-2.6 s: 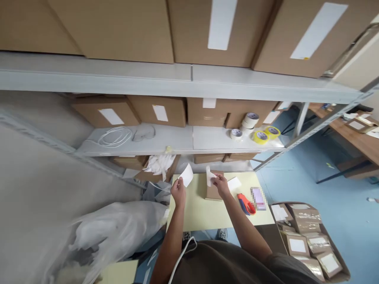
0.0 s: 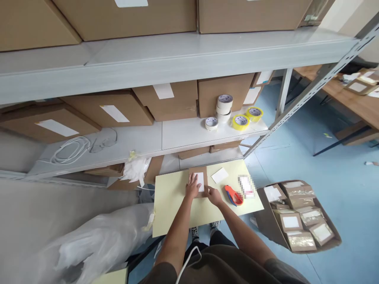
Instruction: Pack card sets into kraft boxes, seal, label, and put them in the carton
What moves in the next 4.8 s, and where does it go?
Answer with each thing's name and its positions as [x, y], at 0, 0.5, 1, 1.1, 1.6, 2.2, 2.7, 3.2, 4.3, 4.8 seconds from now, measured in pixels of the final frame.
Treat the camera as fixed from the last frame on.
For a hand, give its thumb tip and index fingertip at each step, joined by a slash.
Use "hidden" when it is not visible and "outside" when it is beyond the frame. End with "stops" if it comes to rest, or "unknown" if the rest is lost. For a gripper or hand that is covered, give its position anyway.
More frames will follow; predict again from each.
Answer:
small kraft box: [198, 181] [186, 181] [186, 178] [198, 172] [277, 194] [301, 208] [287, 203] stops
white adhesive label: [199, 181] [178, 184] hidden hidden hidden hidden hidden hidden hidden hidden
left hand: [201, 183]/[199, 174] [180, 187]/[178, 183] unknown
right hand: [206, 192]/[205, 187] [195, 189]/[198, 185] [191, 192]/[193, 190] [201, 192]/[204, 190] [280, 217]/[285, 211] [328, 232]/[326, 229] [335, 212]/[329, 205] [259, 185]/[257, 177] [239, 200]/[236, 195] [229, 199]/[230, 196]

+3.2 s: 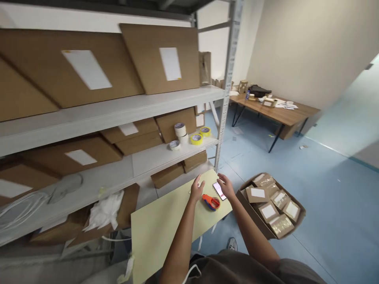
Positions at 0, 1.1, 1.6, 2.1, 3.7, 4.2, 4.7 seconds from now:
orange and blue tape dispenser: [211, 203] [211, 200] [212, 201] hidden [156, 160] [159, 161] [162, 160]
left hand: [205, 180]/[202, 174] [201, 212]/[198, 207] [201, 221]/[198, 216] [174, 204]/[173, 198] [133, 187]/[109, 186] [127, 209]/[127, 201] [126, 241]/[120, 233]
right hand: [218, 178]/[217, 174] [215, 202]/[213, 200] [210, 208]/[210, 205] unknown

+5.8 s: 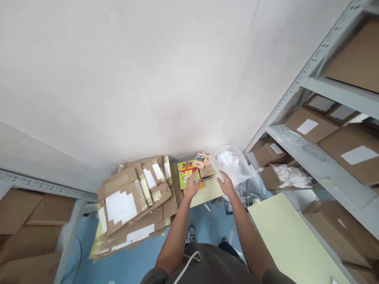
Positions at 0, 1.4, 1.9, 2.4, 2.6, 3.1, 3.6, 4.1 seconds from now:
green illustrated book: [188, 174] [187, 173] [186, 174] [189, 166] [206, 167] [307, 214] outside [372, 244]
left hand: [200, 178]/[198, 171] [186, 182]/[181, 178] [182, 183]/[180, 179] [182, 181]/[179, 168] [195, 183]/[193, 166] [283, 219]/[279, 196] [342, 257]/[342, 239] [366, 264]/[369, 251]
right hand: [217, 177]/[217, 170] [197, 187]/[192, 180] [193, 180]/[193, 173] [201, 173]/[203, 166] [219, 177]/[219, 169] [324, 242]/[319, 222] outside [355, 262]/[363, 254]

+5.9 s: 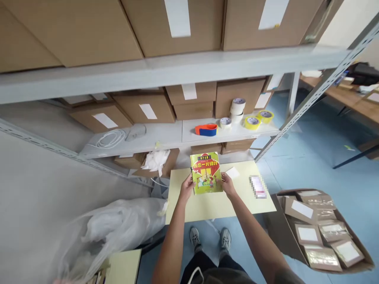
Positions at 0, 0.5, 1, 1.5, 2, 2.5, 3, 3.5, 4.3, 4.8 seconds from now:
orange and blue tape dispenser: [206, 130] [206, 130] [206, 130] [206, 130] [206, 130] [206, 130] [205, 131] [197, 146] [230, 179] [245, 195]
green illustrated book: [207, 173] [208, 184] [202, 184] [181, 182] stops
left hand: [197, 182]/[194, 171] [201, 190]/[196, 184] [198, 192]/[195, 187] [176, 191]/[175, 185] [175, 185]/[173, 178] [192, 171]/[190, 163] [187, 171]/[184, 164] [181, 179]/[180, 171] [205, 193]/[204, 186] [199, 200]/[196, 192]
right hand: [216, 179]/[218, 175] [216, 189]/[216, 185] [212, 191]/[212, 187] [188, 190]/[189, 185] [193, 187]/[194, 179] [211, 166]/[211, 158] [208, 135]/[206, 132] [201, 153]/[200, 149] unknown

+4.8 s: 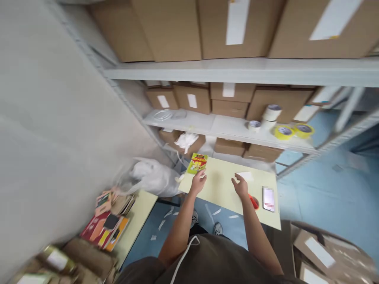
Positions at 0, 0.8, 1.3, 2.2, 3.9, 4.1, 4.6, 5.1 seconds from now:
white foam wrapping sheet: hidden hidden [139, 175] [122, 177] [212, 178] [212, 183] [212, 188] [212, 187]
left hand: [206, 176]/[206, 170] [143, 194]/[141, 190] [132, 184]/[133, 181] [112, 184]/[113, 180] [200, 174]/[204, 168] [199, 177]/[202, 170] [202, 192]/[205, 183] [197, 186]/[199, 179]
right hand: [233, 178]/[234, 174] [163, 180]/[161, 175] [144, 175]/[146, 172] [122, 168]/[126, 169] [225, 181]/[224, 186] [227, 185]/[226, 190] [221, 189]/[225, 185] [214, 192]/[217, 185]

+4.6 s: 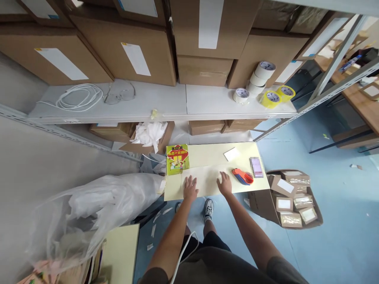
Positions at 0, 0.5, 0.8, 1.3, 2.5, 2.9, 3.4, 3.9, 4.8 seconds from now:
green illustrated book: [177, 159] [177, 159] [177, 159] [174, 159] [189, 180] [190, 181] [206, 174] [206, 179] [203, 171]
white foam wrapping sheet: [207, 181] [206, 179] [206, 179] [206, 179] [206, 179] [209, 177] [216, 177] [206, 178] [203, 171]
left hand: [197, 190]/[197, 178] [189, 188]/[189, 178] [173, 175]/[170, 167] [167, 168]/[169, 164] [183, 189]/[182, 186] [187, 188]/[186, 186] [210, 189]/[209, 182] [200, 187]/[195, 181] [204, 184]/[204, 180]
right hand: [218, 180]/[219, 172] [211, 185]/[210, 175] [193, 170]/[193, 164] [181, 166]/[182, 161] [196, 189]/[196, 182] [193, 190]/[192, 183] [204, 180]/[203, 175] [211, 179]/[213, 177] [202, 180]/[200, 181]

